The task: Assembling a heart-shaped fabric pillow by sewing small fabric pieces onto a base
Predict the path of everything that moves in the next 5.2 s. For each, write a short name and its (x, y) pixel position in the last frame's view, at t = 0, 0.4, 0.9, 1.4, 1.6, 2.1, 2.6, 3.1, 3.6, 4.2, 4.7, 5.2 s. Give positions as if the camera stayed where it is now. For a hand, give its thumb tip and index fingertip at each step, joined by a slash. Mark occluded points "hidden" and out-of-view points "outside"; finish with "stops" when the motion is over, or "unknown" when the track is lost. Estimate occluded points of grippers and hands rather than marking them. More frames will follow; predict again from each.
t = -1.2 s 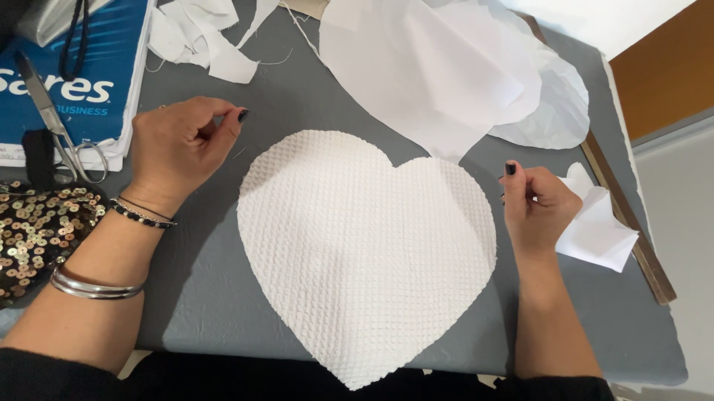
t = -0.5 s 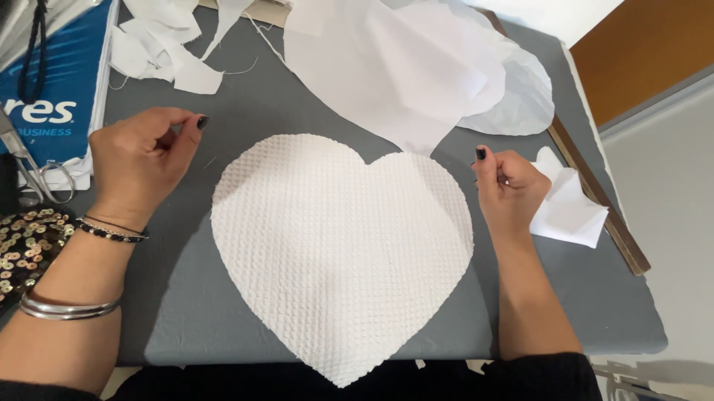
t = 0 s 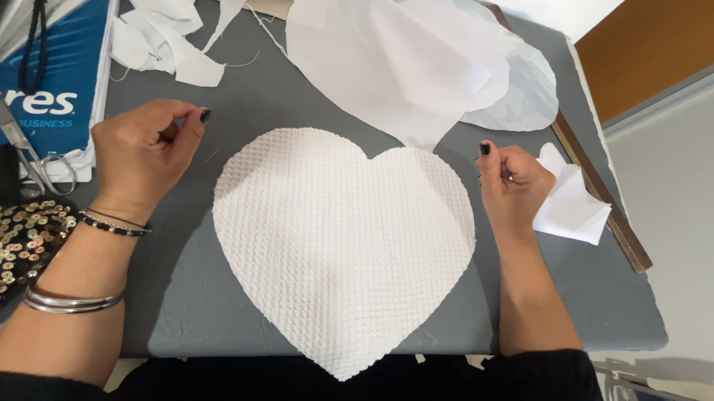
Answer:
left hand: (199, 110)/(199, 112) (200, 110)/(204, 111) (202, 111)/(201, 111) (199, 112)/(201, 113) (199, 111)/(202, 111) (185, 111)/(181, 58) (195, 120)/(209, 104) (204, 119)/(212, 105) (210, 121)/(218, 107) (213, 122)/(221, 105) (205, 118)/(216, 105) (206, 122)/(212, 109)
right hand: (489, 145)/(491, 178) (489, 144)/(481, 170) (491, 144)/(495, 190) (486, 140)/(495, 194) (485, 142)/(491, 191) (488, 143)/(485, 186) (488, 143)/(489, 180) (453, 153)/(454, 141) (435, 140)/(448, 128) (441, 134)/(436, 125) (453, 119)/(472, 103) (465, 97)/(481, 87)

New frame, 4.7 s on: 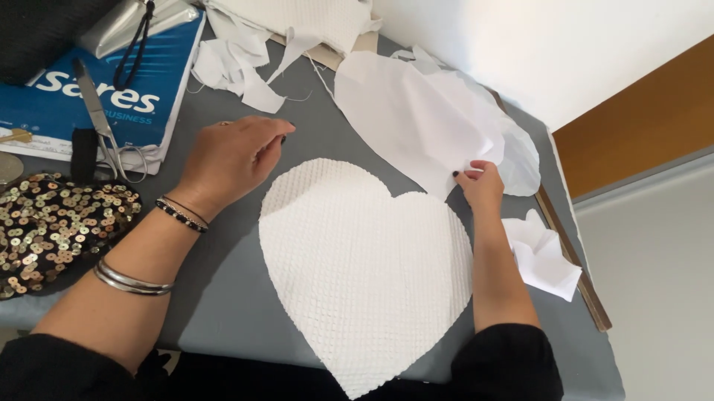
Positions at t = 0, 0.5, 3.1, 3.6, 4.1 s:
left hand: (278, 138)/(289, 129) (277, 142)/(285, 132) outside outside outside
right hand: (458, 175)/(475, 165) (477, 159)/(490, 154) unknown

